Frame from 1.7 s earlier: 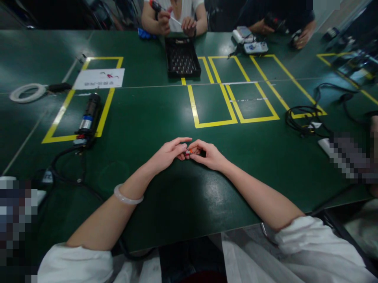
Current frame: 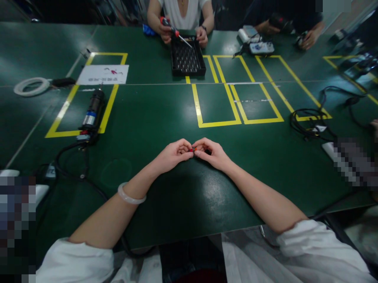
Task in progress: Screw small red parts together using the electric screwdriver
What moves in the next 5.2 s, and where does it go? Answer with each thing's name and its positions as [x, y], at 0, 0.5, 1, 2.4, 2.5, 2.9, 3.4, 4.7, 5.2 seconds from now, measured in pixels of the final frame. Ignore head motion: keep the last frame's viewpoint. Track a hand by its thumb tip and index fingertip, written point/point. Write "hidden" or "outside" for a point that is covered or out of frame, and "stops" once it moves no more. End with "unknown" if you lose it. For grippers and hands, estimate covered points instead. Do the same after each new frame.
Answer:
black electric screwdriver with blue label: [92, 115] [92, 115] [92, 115] [92, 115] [92, 115] [92, 115] [92, 115] hidden [186, 132]
right hand: [194, 153]/[193, 149] [194, 154]/[195, 152] [196, 155]/[194, 149] [196, 149]/[195, 150] [196, 151]/[196, 151] [196, 151]/[195, 148] [196, 154]/[194, 149] [197, 153]/[197, 151] [201, 151]/[201, 150]

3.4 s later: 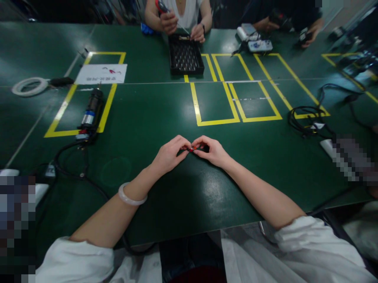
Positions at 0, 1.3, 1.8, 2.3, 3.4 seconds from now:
black electric screwdriver with blue label: [90, 115] hidden [184, 130] [190, 129] [191, 129]
right hand: [195, 152]/[192, 147] [196, 151]/[195, 149] [200, 149]/[200, 148] [198, 149]/[198, 149] [199, 146]/[197, 144]

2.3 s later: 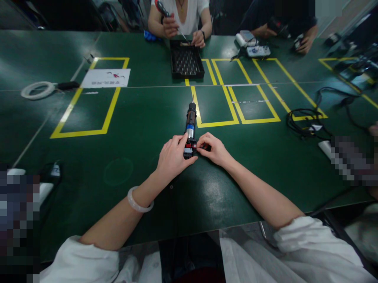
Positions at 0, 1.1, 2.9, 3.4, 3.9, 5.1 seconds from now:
black electric screwdriver with blue label: [190, 130] [191, 130] [92, 110] [91, 116] stops
small red part with orange tip: [196, 146] [195, 146] [105, 119] [196, 149] stops
left hand: [195, 157]/[188, 134] [196, 156]/[189, 133] [113, 124]/[108, 121] [196, 146]/[198, 137] [196, 149]/[195, 151] [196, 153]/[193, 147]

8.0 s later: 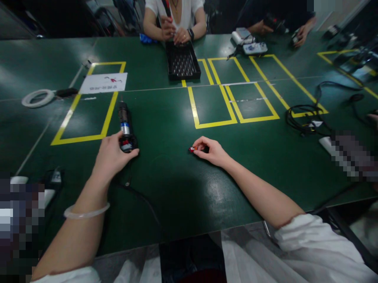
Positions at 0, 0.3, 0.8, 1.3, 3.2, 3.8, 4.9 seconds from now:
black electric screwdriver with blue label: [154, 127] [168, 127] [187, 129] [187, 129] [98, 123] stops
small red part with orange tip: [192, 149] [195, 146] [199, 145] [195, 146] [98, 139] [161, 132] [193, 149]

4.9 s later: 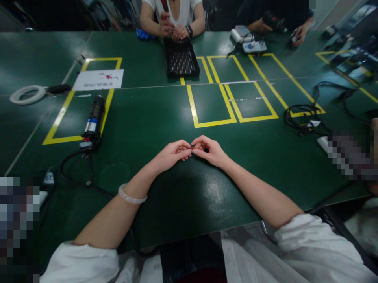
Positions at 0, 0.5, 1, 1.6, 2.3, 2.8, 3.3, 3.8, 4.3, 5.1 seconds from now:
black electric screwdriver with blue label: [93, 122] [93, 122] [93, 122] [93, 122] [93, 122] [106, 124] [117, 125] [180, 129] [186, 129] [186, 129]
left hand: [194, 152]/[192, 151] [193, 156]/[191, 150] [192, 155]/[189, 149] [192, 154]/[188, 148] [146, 134]/[140, 120] unknown
right hand: [192, 152]/[192, 147] [193, 150]/[194, 150] [193, 152]/[193, 148] [193, 154]/[192, 149] [193, 152]/[193, 148] [193, 152]/[192, 148] [193, 152]/[192, 148] [197, 149]/[197, 145] [196, 150]/[194, 147] [200, 147]/[194, 143]

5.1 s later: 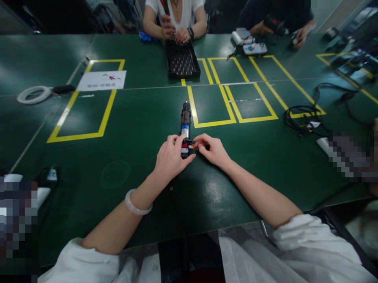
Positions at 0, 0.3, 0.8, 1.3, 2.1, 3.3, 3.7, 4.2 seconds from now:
black electric screwdriver with blue label: [185, 128] [184, 126] [153, 127] [134, 126] [96, 124] stops
small red part with orange tip: [192, 146] [188, 145] [152, 146] [162, 145] [180, 143] [191, 148] stops
left hand: [192, 155]/[185, 137] [190, 147]/[182, 132] [156, 147]/[147, 130] unknown
right hand: [200, 146]/[194, 143] [199, 149]/[193, 144] [198, 151]/[192, 145] [197, 151]/[191, 146] [194, 153]/[190, 147] stops

